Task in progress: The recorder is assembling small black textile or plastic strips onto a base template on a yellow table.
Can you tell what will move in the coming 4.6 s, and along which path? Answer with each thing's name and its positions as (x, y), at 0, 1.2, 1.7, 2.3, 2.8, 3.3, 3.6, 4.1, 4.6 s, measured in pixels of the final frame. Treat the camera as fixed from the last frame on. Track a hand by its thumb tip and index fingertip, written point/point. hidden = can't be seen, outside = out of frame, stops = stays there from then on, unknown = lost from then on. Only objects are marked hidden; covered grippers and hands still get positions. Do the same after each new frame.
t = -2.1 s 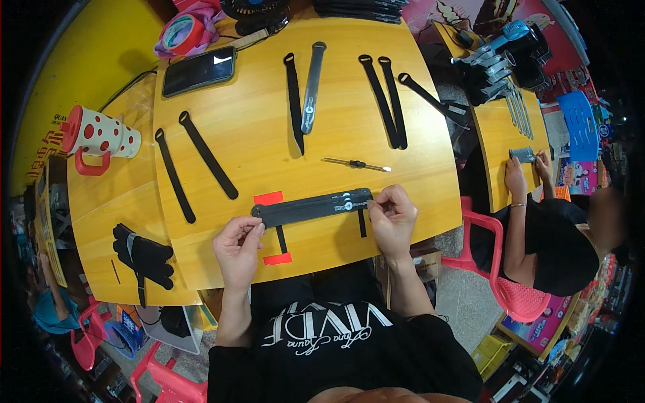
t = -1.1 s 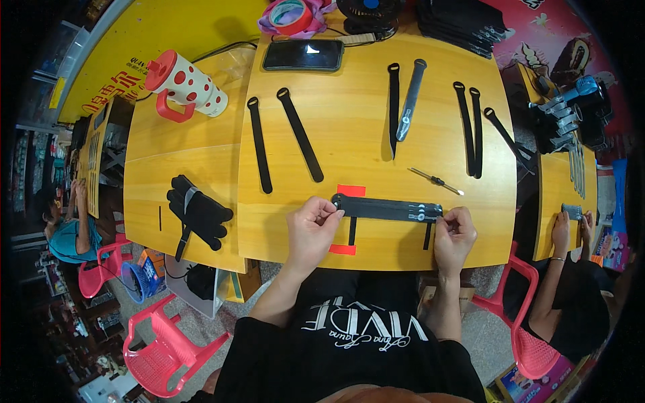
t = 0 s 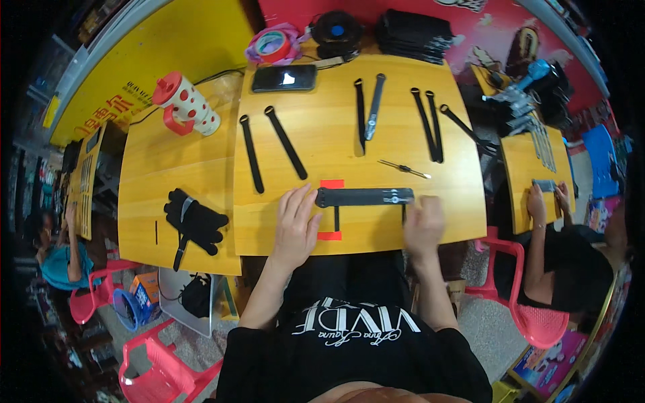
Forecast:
black hook-and-loop strap with white logo: (251, 154) (287, 234) (359, 255) (364, 225) (363, 207) stops
left hand: (318, 214)/(314, 194) (307, 233)/(297, 233) (310, 242)/(317, 234) (315, 228)/(316, 223) (316, 212)/(317, 208) (316, 212)/(315, 208) (315, 211)/(315, 207) (313, 211)/(314, 207) (319, 209)/(313, 215)
right hand: (411, 205)/(416, 205) (341, 271)/(335, 268) (409, 251)/(408, 251) (415, 229)/(414, 221) (408, 206)/(415, 205) stops

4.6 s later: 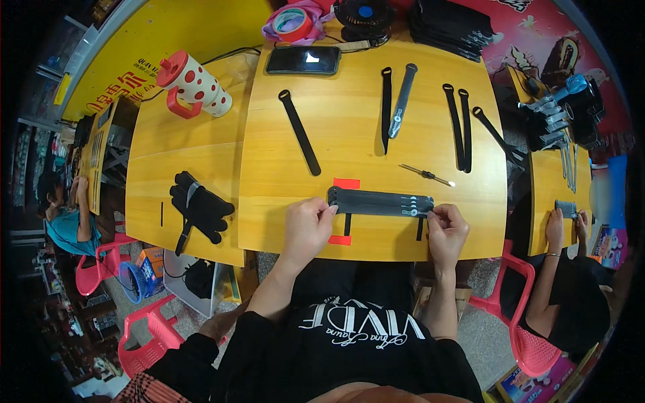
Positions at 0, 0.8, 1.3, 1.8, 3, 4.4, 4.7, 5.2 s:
black hook-and-loop strap with white logo: (300, 132) (300, 132) (300, 132) (300, 132) (329, 292) (382, 214) stops
left hand: (333, 207)/(326, 213) (335, 204)/(324, 212) (353, 240)/(348, 209) (346, 242)/(339, 206) (312, 256)/(317, 255) (329, 209)/(331, 204) stops
right hand: (433, 214)/(434, 214) (434, 214)/(435, 215) (420, 227)/(423, 217) (420, 237)/(437, 217) (410, 241)/(381, 228) (430, 218)/(437, 208) stops

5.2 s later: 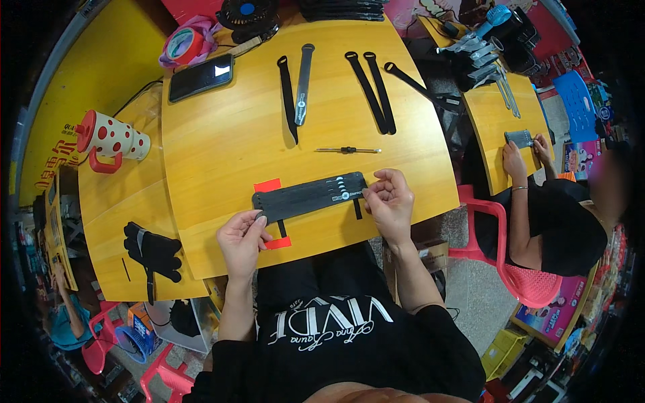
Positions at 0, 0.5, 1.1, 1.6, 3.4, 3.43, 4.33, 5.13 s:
black hook-and-loop strap with white logo: (287, 99) (287, 99) (287, 99) (287, 99) (287, 99) (287, 99) (230, 189) (313, 238)
left hand: (262, 218)/(262, 212) (263, 217)/(263, 212) (268, 214)/(261, 207) (270, 213)/(260, 208) (269, 239)/(255, 221) (267, 238)/(254, 222) (250, 247)/(236, 237) (271, 246)/(269, 249)
right hand: (367, 191)/(374, 177) (367, 189)/(374, 176) (372, 187)/(378, 177) (373, 186)/(379, 178) (328, 150)/(339, 132) (317, 145)/(328, 127) (295, 191)/(285, 190) (364, 216)/(360, 217)

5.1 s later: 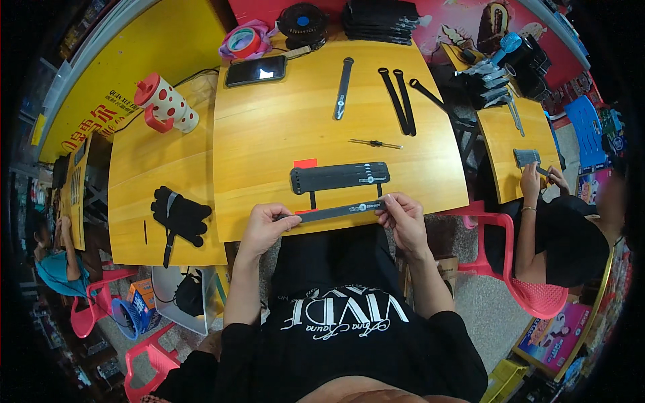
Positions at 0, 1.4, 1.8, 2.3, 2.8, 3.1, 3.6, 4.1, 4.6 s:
black hook-and-loop strap with white logo: (339, 212) (342, 190) (341, 190) (343, 189) (341, 187) stops
left hand: (298, 219)/(296, 221) (296, 197)/(295, 198) (297, 197)/(296, 197) (301, 196)/(298, 199) (301, 193)/(294, 201) (303, 192)/(294, 203) (299, 200)/(289, 205) (315, 224)/(302, 198) (284, 227)/(278, 216)
right hand: (384, 200)/(380, 201) (386, 184)/(393, 182) (387, 184)/(393, 181) (390, 184)/(395, 183) (391, 184)/(395, 183) (392, 184)/(396, 182) (392, 183)/(393, 181) (378, 183)/(384, 168) (340, 101)/(346, 97)

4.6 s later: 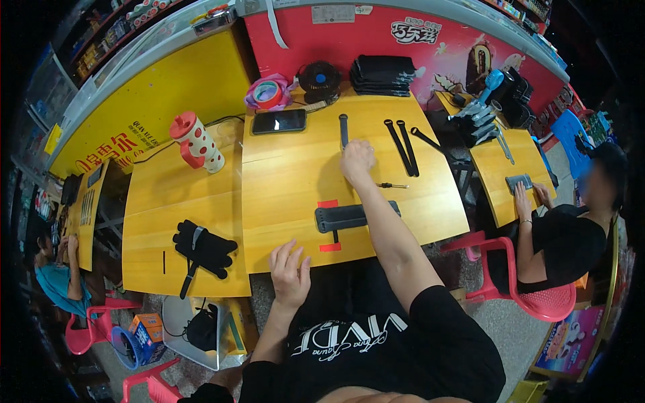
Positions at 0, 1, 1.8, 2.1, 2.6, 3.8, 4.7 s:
gray-black hook-and-loop strap with white logo: (345, 137) (360, 254) (360, 230) (362, 230) (361, 230) (360, 228) (359, 225)
left hand: (308, 260)/(302, 250) (328, 265)/(331, 259) (319, 241)/(315, 237) (321, 241)/(317, 237) (320, 241)/(317, 237) (325, 236)/(317, 233) (321, 245)/(317, 232)
right hand: (351, 151)/(356, 148) (398, 250)/(397, 244) (397, 225)/(402, 222) (398, 224)/(404, 222) (397, 224)/(403, 221) (401, 223)/(406, 222) (400, 223)/(402, 216)

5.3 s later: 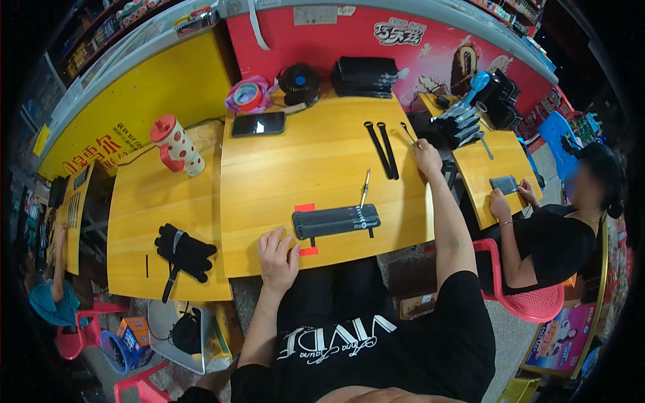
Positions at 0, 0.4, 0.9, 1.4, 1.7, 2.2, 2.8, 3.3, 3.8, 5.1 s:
black hook-and-loop strap with white logo: (413, 139) (396, 178) (350, 269) (345, 247) (341, 238) (339, 232) (339, 233) (382, 241) (432, 278) (341, 232)
left hand: (295, 248)/(290, 239) (316, 260)/(304, 241) (321, 276)/(323, 269) (306, 255)/(305, 247) (300, 247)/(297, 238) (300, 246)/(297, 237) (298, 247)/(296, 239) (406, 282)/(410, 277) (422, 279)/(426, 273) (300, 248)/(298, 241)
right hand: (416, 148)/(419, 144) (397, 225)/(389, 216) (379, 268)/(378, 265) (384, 245)/(383, 242) (378, 235)/(377, 231) (378, 232)/(381, 230) (378, 233)/(380, 234) (393, 232)/(394, 231) (448, 286)/(435, 281) (381, 232)/(382, 230)

